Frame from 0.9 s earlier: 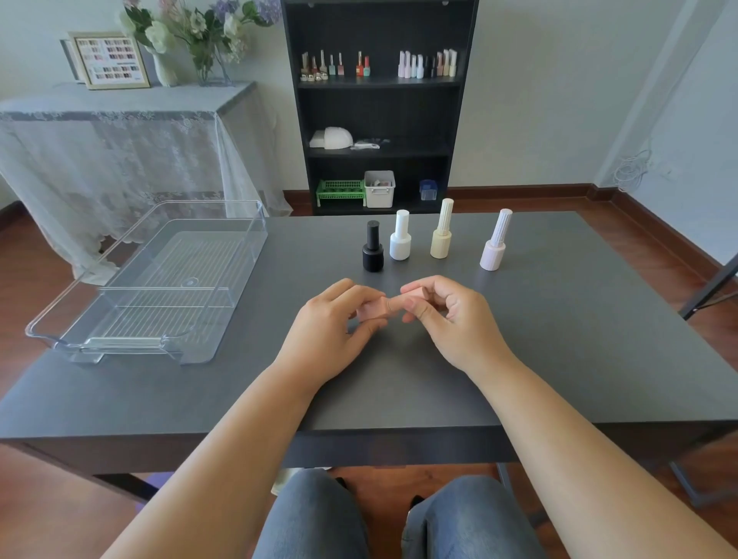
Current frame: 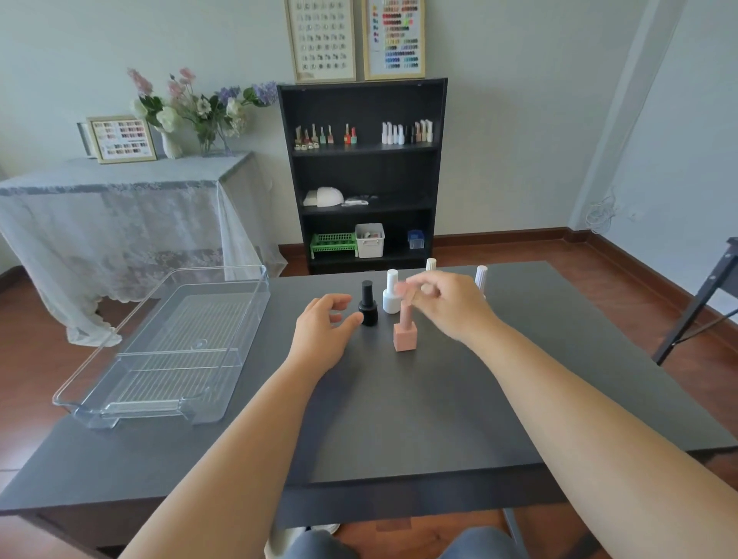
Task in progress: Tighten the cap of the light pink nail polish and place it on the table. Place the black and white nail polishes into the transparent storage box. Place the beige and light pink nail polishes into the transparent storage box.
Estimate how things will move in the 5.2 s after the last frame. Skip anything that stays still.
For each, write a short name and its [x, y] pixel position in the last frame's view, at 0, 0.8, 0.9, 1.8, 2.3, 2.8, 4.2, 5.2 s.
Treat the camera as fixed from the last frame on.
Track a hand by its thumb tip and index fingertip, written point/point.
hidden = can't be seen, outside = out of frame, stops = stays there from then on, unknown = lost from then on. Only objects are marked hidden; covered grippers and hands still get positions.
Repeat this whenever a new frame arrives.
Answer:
black nail polish bottle: [368, 307] [290, 247] [239, 240] [179, 284] [174, 279] stops
white nail polish bottle: [392, 295] [363, 291] [332, 281] [202, 284] [195, 284] stops
beige nail polish bottle: [431, 266] [431, 266] [431, 266] [431, 266] [431, 266] [431, 266] [281, 250] [216, 283]
round light pink nail polish bottle: [481, 280] [481, 280] [481, 280] [481, 280] [481, 280] [481, 280] [355, 237] [232, 279]
left hand: [358, 312]/[348, 297] [294, 232]/[290, 225] [245, 223]/[240, 217] [177, 270]/[185, 258] [174, 266]/[173, 239] [301, 214]/[306, 194] [274, 221]/[282, 216] [200, 259]/[211, 253]
right hand: [397, 284]/[403, 291] [361, 276]/[357, 270] [334, 264]/[328, 259] [204, 266]/[194, 261] [207, 276]/[191, 242] [360, 230]/[350, 220] [352, 217]/[347, 209] [224, 263]/[224, 259]

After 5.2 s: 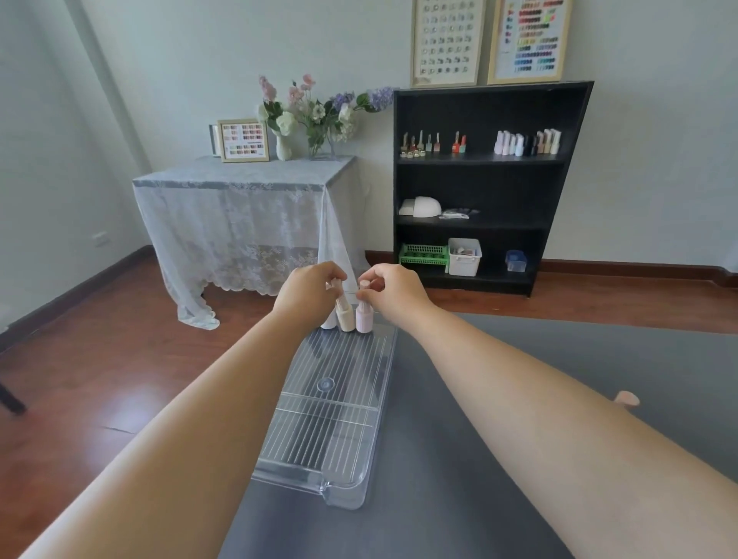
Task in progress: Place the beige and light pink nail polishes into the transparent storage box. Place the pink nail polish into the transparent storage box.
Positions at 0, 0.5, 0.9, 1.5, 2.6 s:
square pink nail polish bottle: [626, 401] [626, 401] [626, 401] [614, 437] [378, 314]
left hand: [332, 283]/[343, 277] [338, 289]/[340, 262] [352, 342]/[347, 320] [370, 390]/[368, 392] [359, 411]/[355, 384]
right hand: [358, 292]/[358, 286] [369, 297]/[362, 274] [465, 328]/[455, 312] [618, 416]/[598, 413] [382, 298]/[368, 288]

